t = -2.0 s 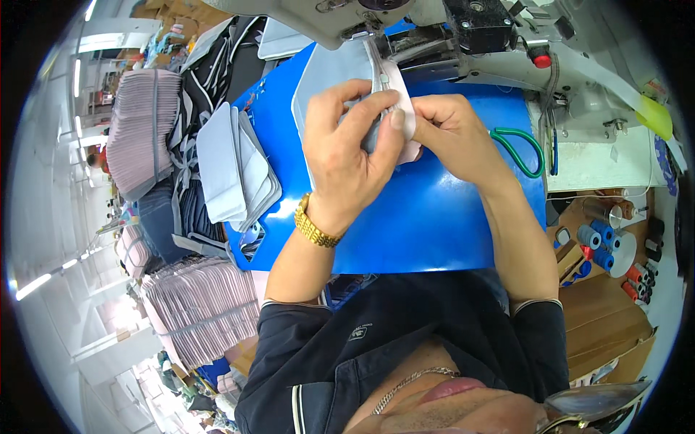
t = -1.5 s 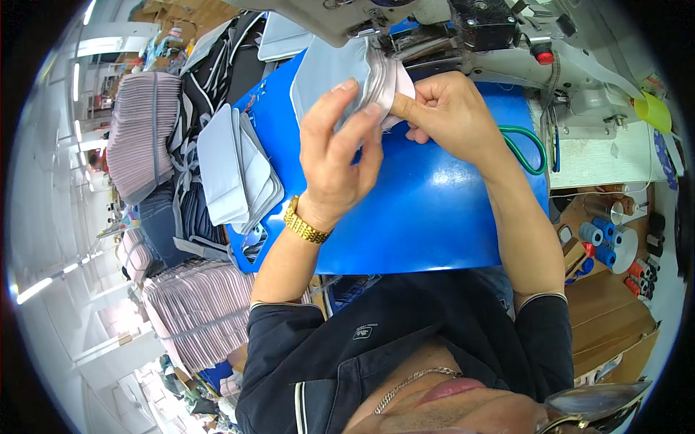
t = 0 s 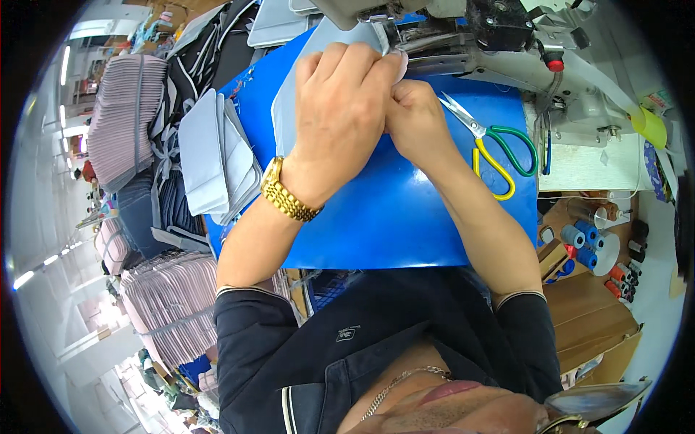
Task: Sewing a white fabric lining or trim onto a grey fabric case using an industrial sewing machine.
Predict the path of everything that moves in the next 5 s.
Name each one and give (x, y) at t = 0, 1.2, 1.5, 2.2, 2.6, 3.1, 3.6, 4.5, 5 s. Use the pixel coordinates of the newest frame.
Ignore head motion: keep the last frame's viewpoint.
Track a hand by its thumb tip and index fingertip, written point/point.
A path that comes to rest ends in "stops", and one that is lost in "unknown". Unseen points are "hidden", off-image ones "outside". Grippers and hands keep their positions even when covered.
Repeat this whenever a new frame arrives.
grey zippered case with white binding: (324, 78) (397, 176) (399, 176) (397, 149) (403, 149) (386, 132) (385, 123) (368, 82) (359, 65)
left hand: (388, 80)/(398, 62) (386, 78)/(402, 58) (385, 78)/(394, 55) (373, 36)/(369, 24) (383, 49)/(354, 21) (423, 133)/(384, 148) (408, 110)/(383, 130) (403, 44)/(383, 65) (407, 47)/(384, 65)
right hand: (366, 91)/(372, 119) (406, 79)/(410, 103) (412, 86)/(432, 111) (442, 86)/(451, 112) (541, 66)/(523, 71) (415, 115)/(412, 79) (414, 103)/(408, 73) unknown

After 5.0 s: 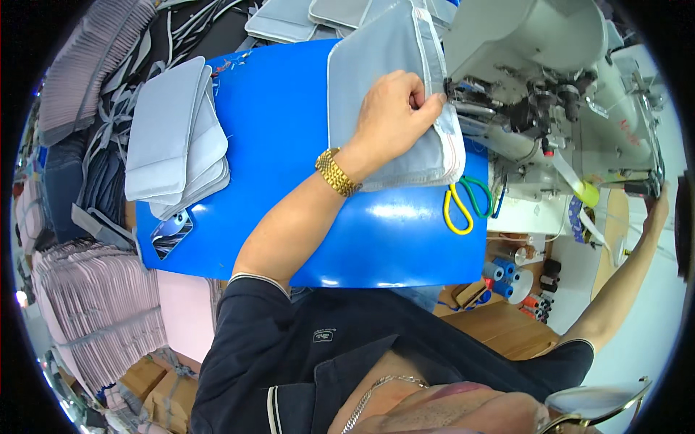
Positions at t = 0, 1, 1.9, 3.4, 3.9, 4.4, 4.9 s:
grey zippered case with white binding: (391, 95) (328, 106) (253, 131) hidden hidden hidden hidden
pink and grey zipper strip loop: hidden hidden hidden (505, 382) (517, 364) (562, 275) (347, 214)
left hand: (441, 99)/(411, 104) (320, 138)/(309, 138) (152, 173)/(171, 146) (357, 139)/(359, 128) (375, 155)/(376, 139) (449, 192)/(467, 143) (326, 226)/(311, 232)
right hand: (665, 192)/(656, 182) (605, 225)/(606, 211) (469, 232)/(467, 222) (529, 380)/(527, 381) unknown

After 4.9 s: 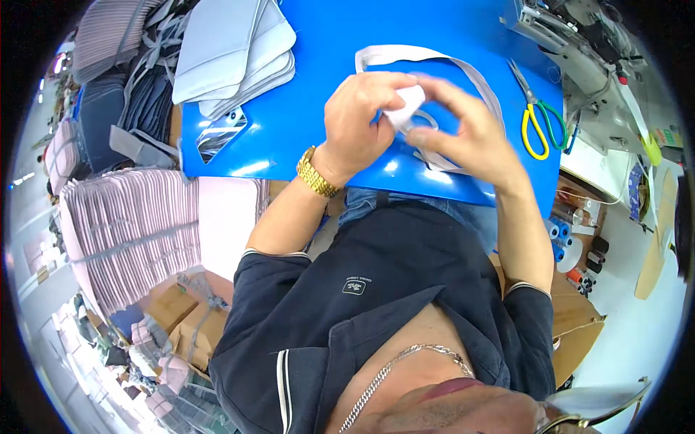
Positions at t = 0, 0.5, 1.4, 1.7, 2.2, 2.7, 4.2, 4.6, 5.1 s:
pink and grey zipper strip loop: (434, 92) (503, 147) (426, 75) (446, 118) (455, 128) (467, 119) (542, 79) (529, 73) (510, 66)
grey lining panel with pocket: (215, 46) (238, 54) (292, 76) (371, 150) (376, 147) (371, 144) (450, 62) (439, 35) (460, 1)
left hand: (409, 104)/(396, 100) (387, 71)/(395, 79) (369, 108)/(367, 104) (425, 119)/(430, 108) (430, 128)/(426, 122) (426, 112)/(422, 108) outside outside (463, 20)/(513, 26)
right hand: (418, 132)/(418, 102) (628, 193)/(617, 185) (435, 110)/(419, 111) (438, 148)/(432, 146) (436, 153)/(432, 147) (432, 149)/(433, 154) (541, 85)/(521, 84) (530, 45)/(511, 39) (526, 41)/(509, 30)

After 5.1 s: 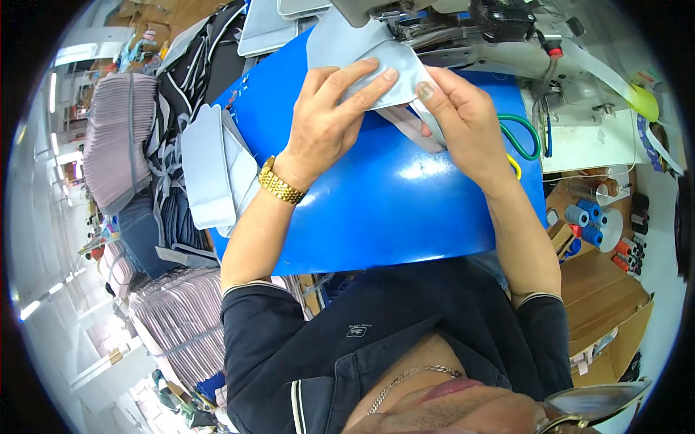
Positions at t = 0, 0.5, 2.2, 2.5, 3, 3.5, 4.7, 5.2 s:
pink and grey zipper strip loop: (418, 125) (413, 89) (412, 118) (413, 107) (431, 117) (423, 75) (402, 112) (420, 113)
grey lining panel with pocket: (358, 60) (296, 75) (320, 69) (297, 75) (372, 181) (383, 173) (317, 60) (301, 117)
left hand: (358, 95)/(399, 75) (359, 78)/(391, 51) (347, 87)/(396, 73) (359, 77)/(391, 54) (411, 114)/(415, 70) (417, 283)/(443, 268) (354, 94)/(391, 72) (384, 86)/(390, 75)
right hand: (420, 84)/(403, 75) (409, 75)/(400, 73) (418, 87)/(405, 71) (413, 81)/(404, 65) (413, 84)/(397, 62) (416, 86)/(397, 64) (412, 77)/(397, 65) (404, 69)/(403, 67)

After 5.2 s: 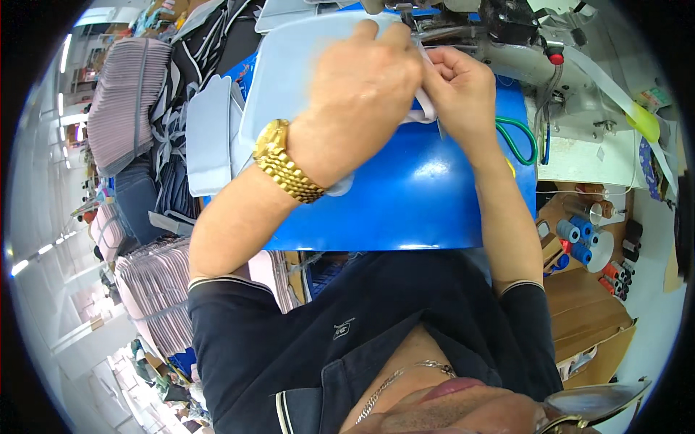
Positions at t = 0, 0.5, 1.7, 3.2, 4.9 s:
pink and grey zipper strip loop: (424, 103) (436, 109) (399, 147) hidden (410, 127)
grey lining panel with pocket: (309, 92) (379, 113) (382, 67) (376, 134) (358, 65)
left hand: (392, 72)/(399, 62) (401, 180)/(413, 141) (369, 114)/(410, 96) (309, 122)/(302, 112) (300, 65)/(298, 62)
right hand: (413, 60)/(413, 58) (429, 142)/(422, 113) (435, 122)/(417, 121) (425, 129)/(422, 150) unknown

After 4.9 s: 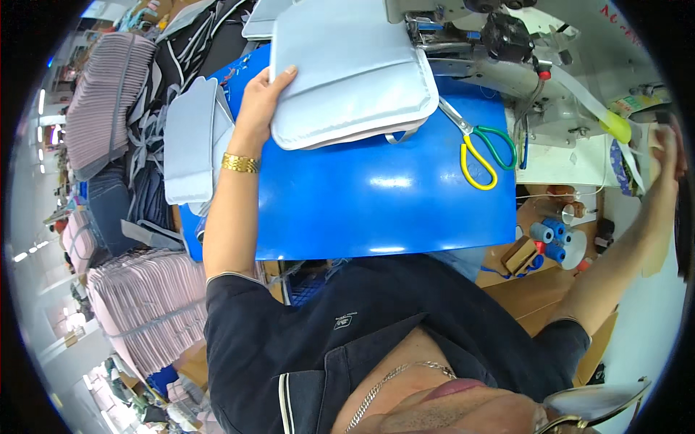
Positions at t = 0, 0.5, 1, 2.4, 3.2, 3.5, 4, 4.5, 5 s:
pink and grey zipper strip loop: (396, 136) hidden hidden hidden (325, 199) (323, 210) (297, 249) (340, 215) (318, 241)
grey lining panel with pocket: (350, 74) (370, 68) (357, 61) (344, 171) (322, 163) (320, 170) (297, 279) (341, 256) (325, 277)
pink fabric panel: hidden (231, 298) (231, 298) (231, 298) (239, 294) (181, 302) (333, 200) (344, 181) (313, 211)
left hand: (294, 69)/(289, 67) (419, 130)/(406, 75) (372, 98)/(402, 77) (370, 250)/(368, 225) (217, 293)/(209, 303) (164, 327)/(164, 325) (282, 198)/(279, 182) (317, 210)/(309, 192) (285, 230)/(281, 212)

